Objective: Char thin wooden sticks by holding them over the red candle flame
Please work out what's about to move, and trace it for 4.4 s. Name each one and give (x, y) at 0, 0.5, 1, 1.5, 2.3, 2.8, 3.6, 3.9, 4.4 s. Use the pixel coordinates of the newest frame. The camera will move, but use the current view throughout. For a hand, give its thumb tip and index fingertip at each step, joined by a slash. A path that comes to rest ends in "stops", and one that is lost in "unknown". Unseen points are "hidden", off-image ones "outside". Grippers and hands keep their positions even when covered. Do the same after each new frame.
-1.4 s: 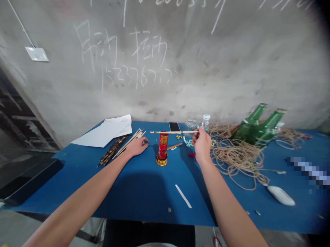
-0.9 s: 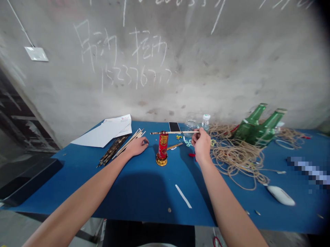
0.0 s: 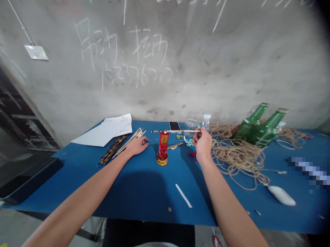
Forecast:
left hand: (147, 144)/(148, 143) (149, 141)/(148, 144) (147, 142)/(146, 136) (146, 142)/(143, 136) stops

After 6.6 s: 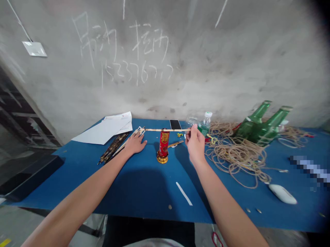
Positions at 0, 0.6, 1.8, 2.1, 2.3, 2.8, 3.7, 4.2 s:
right hand: (195, 123)/(188, 135) (200, 123)/(192, 135) (201, 123)/(194, 130) stops

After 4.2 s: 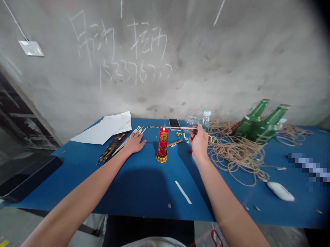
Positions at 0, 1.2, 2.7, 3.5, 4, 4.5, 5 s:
thin wooden stick with char marks: (174, 128) (177, 128) (180, 131) (187, 132) (186, 129) (188, 129) (189, 130)
right hand: (200, 122)/(193, 129) (203, 122)/(194, 129) (202, 123)/(196, 131) (205, 128)/(201, 134) (208, 124)/(202, 131) (211, 123)/(204, 130) (212, 123)/(204, 130)

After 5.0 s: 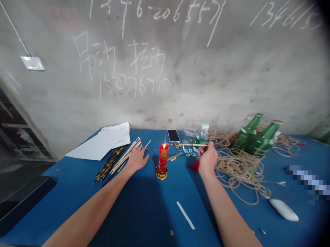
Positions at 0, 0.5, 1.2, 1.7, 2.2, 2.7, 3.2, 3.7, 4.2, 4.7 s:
thin wooden stick with char marks: (189, 145) (189, 145) (189, 145) (186, 145) (183, 145) stops

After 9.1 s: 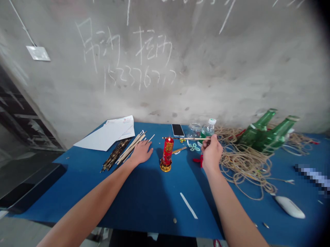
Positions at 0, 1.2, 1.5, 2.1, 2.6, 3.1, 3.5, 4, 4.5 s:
thin wooden stick with char marks: (187, 139) (182, 139) (181, 138) (180, 138) (180, 138) (178, 138) (178, 138) stops
right hand: (216, 132)/(207, 140) (211, 133)/(201, 138) (210, 133)/(200, 138) (209, 134)/(199, 138) (209, 134)/(198, 138) (207, 134)/(198, 139) (206, 134)/(197, 140) (205, 135)/(195, 140) (204, 135)/(194, 140)

